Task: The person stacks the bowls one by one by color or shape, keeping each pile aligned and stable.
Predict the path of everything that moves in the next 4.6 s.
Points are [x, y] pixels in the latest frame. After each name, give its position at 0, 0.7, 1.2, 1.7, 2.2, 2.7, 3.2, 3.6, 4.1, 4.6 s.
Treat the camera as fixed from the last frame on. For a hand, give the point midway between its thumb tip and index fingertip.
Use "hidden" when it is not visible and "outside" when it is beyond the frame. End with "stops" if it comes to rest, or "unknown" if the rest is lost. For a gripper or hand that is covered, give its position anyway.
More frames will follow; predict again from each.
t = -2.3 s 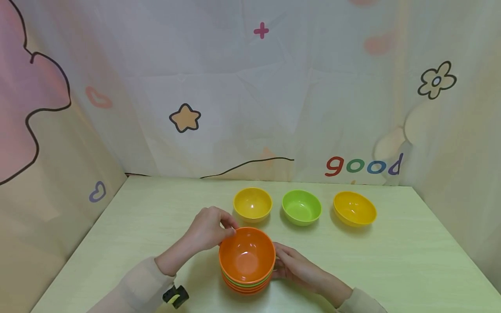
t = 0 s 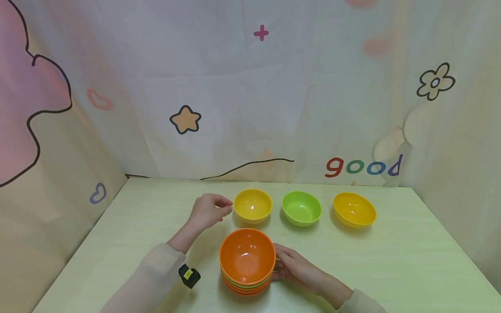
yellow plastic bowl: [253, 206] [253, 206] [253, 206] [253, 206] [253, 207] [253, 207] [249, 205] [245, 204] [244, 202] [243, 200]
left hand: [235, 204] [237, 196] [240, 197] [241, 199] [241, 201] [239, 200] [237, 199] [233, 196] [233, 193] [232, 190]

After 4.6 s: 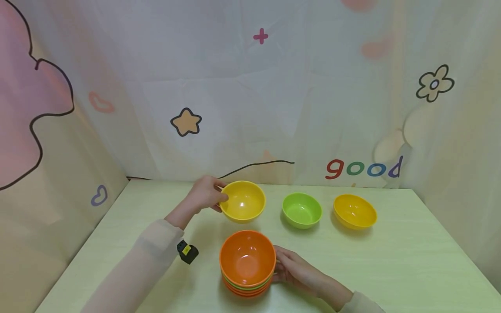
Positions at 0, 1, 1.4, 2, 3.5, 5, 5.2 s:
yellow plastic bowl: [243, 202] [248, 217] [249, 228] [247, 243] [249, 253] stops
left hand: [232, 191] [240, 199] [240, 208] [239, 220] [241, 228] stops

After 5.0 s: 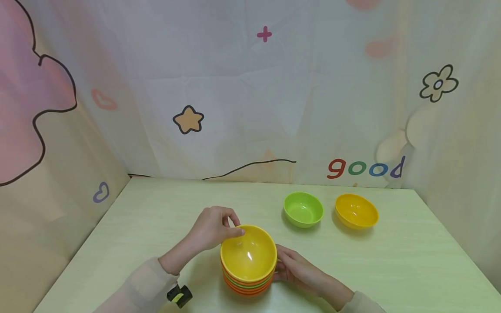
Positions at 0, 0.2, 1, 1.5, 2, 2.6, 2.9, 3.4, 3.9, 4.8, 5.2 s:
left hand: [242, 226] [243, 226] [243, 226] [243, 227] [243, 226] [235, 217] [233, 221] [233, 228] [234, 232] [233, 237] [233, 238]

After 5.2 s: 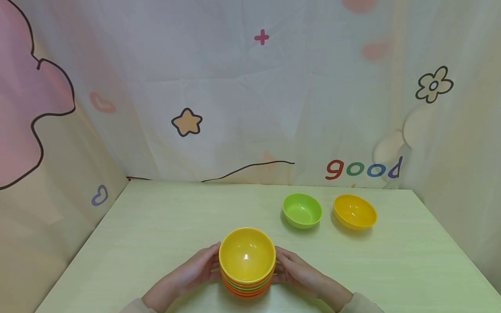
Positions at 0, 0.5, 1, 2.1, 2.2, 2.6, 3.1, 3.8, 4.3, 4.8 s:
right hand: [267, 242] [267, 242] [267, 242] [278, 233] [282, 231] [294, 219] [313, 201] [338, 186] [360, 185] [368, 195]

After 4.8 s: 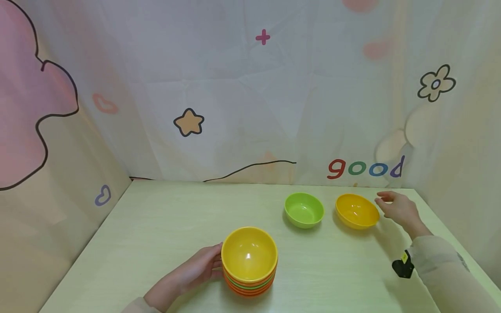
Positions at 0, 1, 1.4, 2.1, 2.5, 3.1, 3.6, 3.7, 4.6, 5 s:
golden yellow plastic bowl: [358, 211] [358, 211] [357, 212] [357, 211] [357, 211] [357, 211] [352, 209] [352, 208] [339, 214] [328, 217]
right hand: [370, 194] [366, 206] [366, 207] [367, 208] [367, 208] [367, 208] [361, 204] [360, 203] [344, 204] [332, 204]

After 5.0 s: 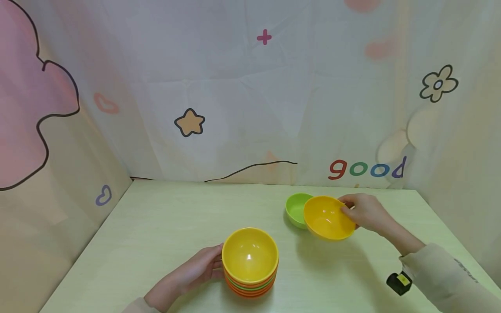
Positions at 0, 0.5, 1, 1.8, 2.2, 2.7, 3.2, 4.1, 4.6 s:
golden yellow plastic bowl: [330, 218] [317, 221] [307, 221] [281, 229] [271, 232] [260, 240] [256, 243] [252, 248] [250, 249]
right hand: [333, 205] [321, 205] [310, 204] [287, 208] [278, 210] [267, 216] [263, 219] [259, 222] [259, 222]

